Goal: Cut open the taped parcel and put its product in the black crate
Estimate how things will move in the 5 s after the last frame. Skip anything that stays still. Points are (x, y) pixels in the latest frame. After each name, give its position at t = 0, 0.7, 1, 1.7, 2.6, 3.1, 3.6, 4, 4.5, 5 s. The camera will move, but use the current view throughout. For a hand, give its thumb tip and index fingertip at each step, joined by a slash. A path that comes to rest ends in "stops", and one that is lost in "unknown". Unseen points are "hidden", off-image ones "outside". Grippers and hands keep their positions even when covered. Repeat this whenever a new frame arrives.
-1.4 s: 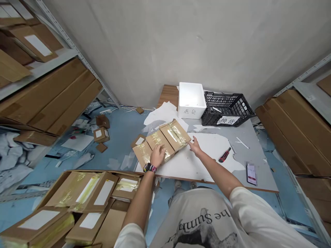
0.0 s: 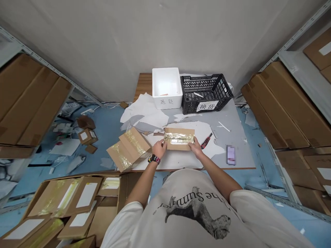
red and black utility knife: (206, 141) (205, 141) (204, 140) (201, 136) (182, 137) (179, 136) (182, 138) (183, 138) (180, 137) (193, 138)
left hand: (165, 143)/(164, 140) (166, 146)/(165, 143) (166, 147)/(165, 144) (169, 146)/(166, 139) (173, 145)/(168, 136) stops
right hand: (188, 143)/(192, 135) (203, 143)/(204, 143) (202, 143)/(205, 142) (199, 140)/(200, 140) (186, 138)/(184, 138) (182, 138)/(180, 138) (187, 138)/(184, 138) (189, 139)/(186, 139) (184, 138)/(181, 138) (199, 139)/(194, 138)

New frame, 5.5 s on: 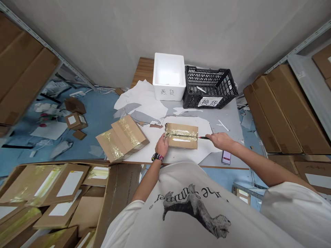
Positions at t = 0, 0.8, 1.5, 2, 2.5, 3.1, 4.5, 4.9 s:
red and black utility knife: (206, 137) (210, 143) (204, 143) (203, 142) (212, 139) (206, 144) (211, 139) (177, 131)
left hand: (166, 138)/(165, 133) (187, 138)/(191, 127) (188, 132)/(190, 126) (188, 133)/(190, 127) (186, 135)/(191, 128) (192, 148)/(189, 138) (193, 147)/(192, 134) (178, 134)/(178, 134)
right hand: (215, 139)/(208, 139) (213, 148)/(209, 143) (206, 145)/(202, 143) (204, 147)/(202, 138) (214, 142)/(211, 137) (210, 146)/(204, 145) (214, 141)/(208, 138) (183, 143)/(179, 136)

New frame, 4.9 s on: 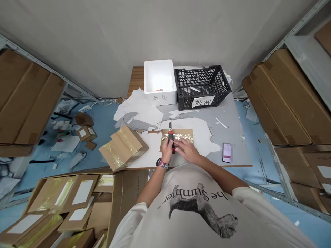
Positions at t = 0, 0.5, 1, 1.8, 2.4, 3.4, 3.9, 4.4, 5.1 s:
red and black utility knife: (171, 136) (159, 142) (162, 145) (164, 140) (177, 138) (178, 138) (163, 140) (156, 142) (169, 141)
left hand: (171, 139)/(172, 139) (160, 146)/(161, 145) (163, 148)/(164, 146) (163, 144)/(165, 140) (174, 141)/(176, 140) (171, 140)/(175, 138) (158, 142)/(161, 141) (152, 144)/(155, 140) (170, 141)/(168, 139)
right hand: (177, 148)/(173, 141) (170, 146)/(171, 141) (175, 148)/(176, 142) (183, 148)/(182, 141) (190, 152)/(190, 145) (190, 151)/(189, 145) (190, 153)/(189, 147) (171, 146)/(172, 141) (173, 145)/(177, 141)

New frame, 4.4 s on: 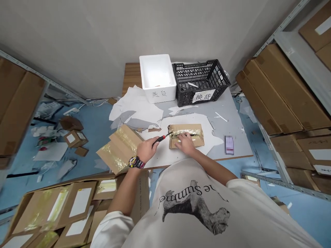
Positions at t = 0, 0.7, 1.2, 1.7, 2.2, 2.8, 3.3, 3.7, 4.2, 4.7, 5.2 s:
red and black utility knife: (161, 138) (174, 136) (168, 138) (160, 141) (162, 145) (163, 145) (171, 143) (164, 146) (155, 149) (154, 156) (164, 153)
left hand: (157, 141)/(159, 137) (175, 137)/(173, 135) (161, 141)/(164, 139) (156, 143)/(157, 140) (160, 148)/(162, 148) (161, 148)/(162, 145) (166, 144)/(166, 143) unknown
right hand: (175, 143)/(176, 137) (178, 142)/(180, 137) (178, 142)/(182, 140) (177, 141)/(178, 139) (174, 145)/(177, 142) (176, 146)/(177, 141) (173, 146)/(176, 141) (175, 147)/(178, 145) (177, 146)/(177, 146) (175, 140)/(167, 133) (174, 137)/(167, 132)

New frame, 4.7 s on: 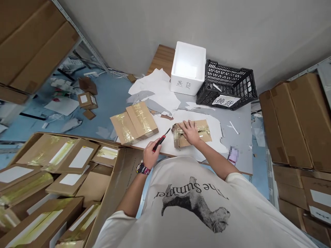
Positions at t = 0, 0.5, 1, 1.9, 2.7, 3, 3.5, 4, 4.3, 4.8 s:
red and black utility knife: (161, 140) (171, 141) (174, 136) (172, 137) (168, 138) (168, 140) (166, 137) (169, 132) (171, 138) (168, 141)
left hand: (161, 144)/(161, 138) (168, 145)/(170, 139) (171, 142)/(172, 135) (168, 142)/(171, 136) (165, 143)/(168, 137) (165, 145)/(168, 138) (163, 139)/(164, 135) (167, 134)/(168, 135) (167, 143)/(167, 137) (164, 143)/(167, 142)

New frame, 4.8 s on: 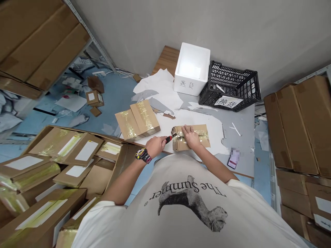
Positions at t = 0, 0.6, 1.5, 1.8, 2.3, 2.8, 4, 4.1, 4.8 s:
red and black utility knife: (169, 138) (161, 138) (166, 144) (165, 144) (165, 145) (165, 144) (163, 134) (166, 134) (154, 146)
left hand: (165, 141)/(168, 140) (156, 142)/(159, 138) (164, 151)/(167, 144) (162, 151)/(166, 145) (162, 152)/(167, 146) (162, 150)/(168, 145) (161, 140)/(168, 136) (161, 140)/(167, 137) (152, 153)/(154, 146)
right hand: (187, 136)/(182, 127) (183, 136)/(177, 127) (183, 133)/(175, 127) (185, 135)/(176, 128) (181, 139)/(178, 125) (184, 137)/(178, 128) (184, 137)/(178, 130) (183, 136)/(178, 129) (194, 128)/(190, 120)

